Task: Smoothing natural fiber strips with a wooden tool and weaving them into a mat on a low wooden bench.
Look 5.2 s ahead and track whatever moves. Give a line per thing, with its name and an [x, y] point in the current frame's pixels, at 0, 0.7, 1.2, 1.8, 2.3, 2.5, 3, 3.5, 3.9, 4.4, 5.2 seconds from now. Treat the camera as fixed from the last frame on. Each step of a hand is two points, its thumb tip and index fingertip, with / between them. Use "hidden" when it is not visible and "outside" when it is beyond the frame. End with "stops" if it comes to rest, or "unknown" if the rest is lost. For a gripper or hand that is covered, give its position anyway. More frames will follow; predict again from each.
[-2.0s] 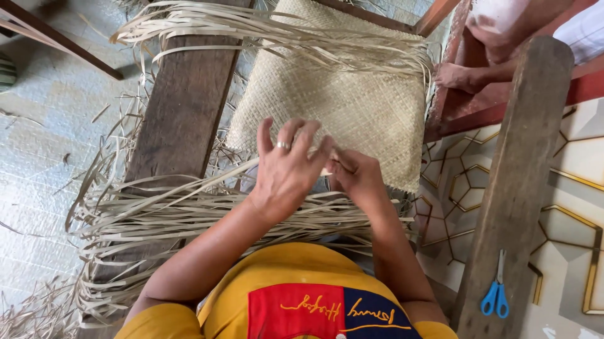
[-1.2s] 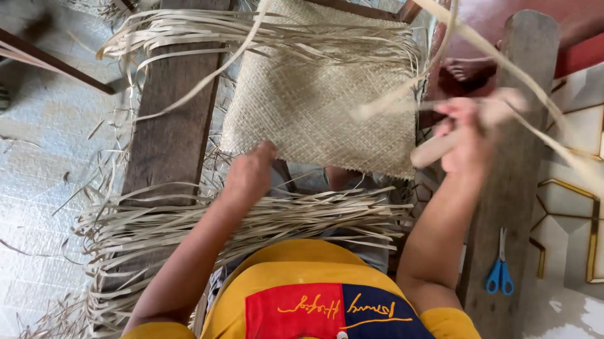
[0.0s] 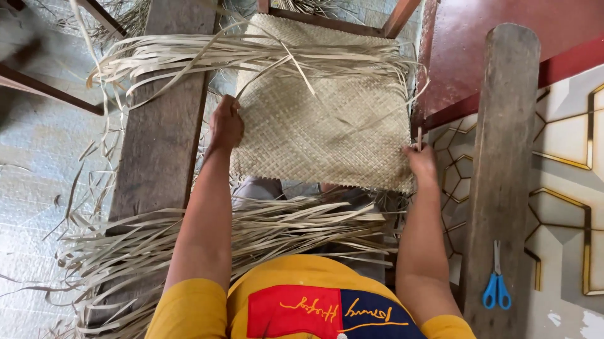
flat wooden smoothing tool: [419, 139] hidden hidden hidden [425, 157] [405, 165] [318, 231] [461, 172] [430, 169] [405, 166] [425, 157]
woven fiber mat: [323, 105] [317, 105] [316, 112] [314, 126] [317, 126] [311, 125] [305, 138] [305, 138] [305, 138] [316, 128] [320, 123]
pair of long pale fiber strips: [286, 59] [307, 77] [346, 105] [345, 119] [255, 95] [282, 116] [277, 175] [377, 133] [368, 141] [312, 113] [329, 106]
left hand: [233, 106]/[241, 109] [237, 116]/[239, 119] [241, 125]/[243, 128] [227, 140]/[231, 142] [227, 138]/[228, 132] [247, 157]/[248, 159] [289, 236]/[283, 238] [110, 310]/[121, 303] [208, 210]/[206, 196] [244, 146]/[248, 139] [255, 144]/[257, 131]
right hand: [403, 150]/[409, 152] [397, 141]/[389, 148] [397, 148]/[392, 155] [399, 159]/[400, 167] [414, 161]/[417, 167] [394, 168]/[402, 167] [314, 248]/[306, 228] [448, 190]/[445, 183] [553, 117]/[556, 118] [393, 171]/[403, 174] [406, 165]/[412, 166]

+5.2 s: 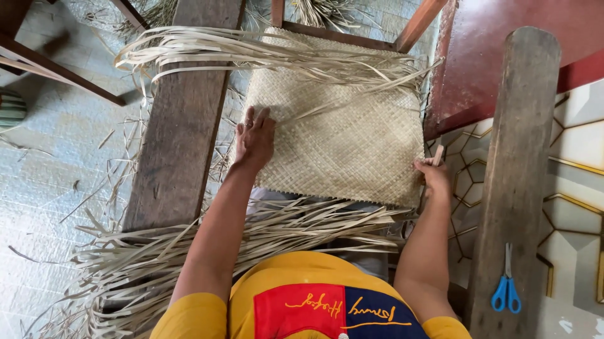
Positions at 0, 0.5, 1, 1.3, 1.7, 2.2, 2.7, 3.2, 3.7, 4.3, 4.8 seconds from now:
flat wooden smoothing tool: [438, 156] [443, 156] hidden hidden hidden hidden [440, 142] [443, 178] [432, 152] [420, 149] [417, 161]
pair of long pale fiber strips: [344, 102] [352, 102] [352, 101] [340, 95] [340, 95] [337, 97] [337, 96] [338, 96] [337, 96] [322, 90] [343, 98]
left hand: [271, 137]/[273, 125] [278, 132]/[279, 125] [279, 129]/[277, 125] [273, 126]/[269, 122] [275, 123]/[270, 120] [275, 123]/[270, 119] [274, 123]/[271, 119] [273, 126]/[270, 119] [272, 126]/[269, 120] [258, 120]/[253, 115] [291, 135]/[295, 123]
right hand: [418, 163]/[424, 165] [423, 163]/[430, 165] [401, 155]/[417, 147] [402, 158]/[410, 149] [399, 160]/[409, 144] [403, 154]/[409, 151] [413, 154]/[413, 151] [419, 173]/[412, 143] [424, 160]/[430, 141] [413, 154]/[417, 142] [404, 152]/[412, 139]

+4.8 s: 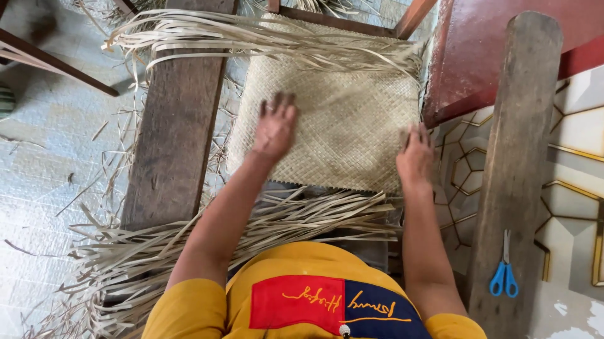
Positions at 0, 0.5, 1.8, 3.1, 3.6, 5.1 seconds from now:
flat wooden smoothing tool: [416, 152] [414, 164] [309, 180] [330, 198] [436, 82] [361, 123]
pair of long pale fiber strips: [341, 88] [365, 97] [404, 137] [388, 154] [318, 165] [296, 171]
left hand: [289, 126]/[293, 113] [291, 124]/[294, 118] [300, 197]/[293, 198] [291, 186]/[295, 192] [237, 231]/[240, 235] [250, 200]/[244, 208]
right hand: [403, 142]/[410, 129] [380, 145]/[385, 127] [298, 177]/[314, 188] [299, 175]/[298, 177] [425, 73]/[428, 82] [322, 137]/[327, 131]

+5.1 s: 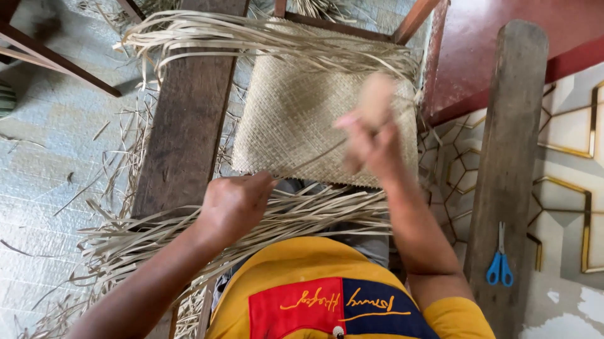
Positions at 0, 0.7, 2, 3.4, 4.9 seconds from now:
flat wooden smoothing tool: [372, 113] [392, 101] [490, 48] [314, 163] [431, 93]
pair of long pale fiber strips: [311, 158] [328, 165] [341, 124] [297, 176] [332, 164]
left hand: [268, 185]/[262, 192] [262, 205]/[264, 221] [254, 174]/[257, 168] [292, 183]/[288, 190] [277, 219]/[272, 232]
right hand: [335, 127]/[339, 122] [380, 92]/[382, 112] [456, 46]/[461, 40] [298, 163]/[304, 177] [423, 81]/[415, 90]

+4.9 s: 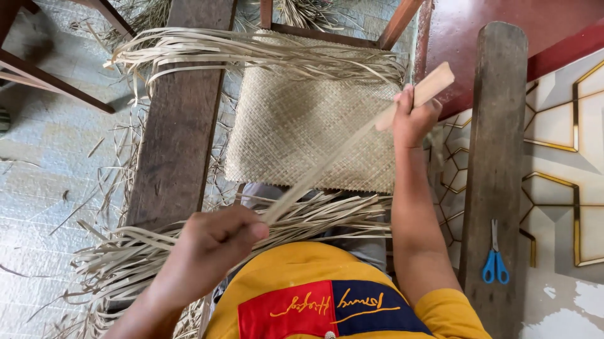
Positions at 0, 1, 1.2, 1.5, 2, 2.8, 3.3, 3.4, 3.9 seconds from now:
flat wooden smoothing tool: [415, 96] [300, 161] [312, 142] [342, 133] [338, 134] [302, 170] [327, 126] [345, 115] [309, 151]
pair of long pale fiber strips: [321, 169] [274, 184] [279, 172] [277, 148] [311, 168] [230, 183] [303, 177] [308, 175] [288, 181]
left hand: [266, 226]/[262, 239] [258, 185]/[265, 191] [244, 189]/[258, 189] [239, 179]/[252, 146] [302, 182]/[296, 186] [287, 189]/[293, 188] [265, 217]/[276, 221] [259, 224]/[268, 235] [280, 184]/[275, 192]
right hand: [406, 85]/[399, 94] [298, 150]/[298, 147] [301, 143]/[315, 153] [330, 126]/[337, 147] [320, 134]/[335, 146] [287, 172]/[297, 182] [319, 122]/[330, 135] [339, 110]/[346, 125] [297, 151]/[292, 158]

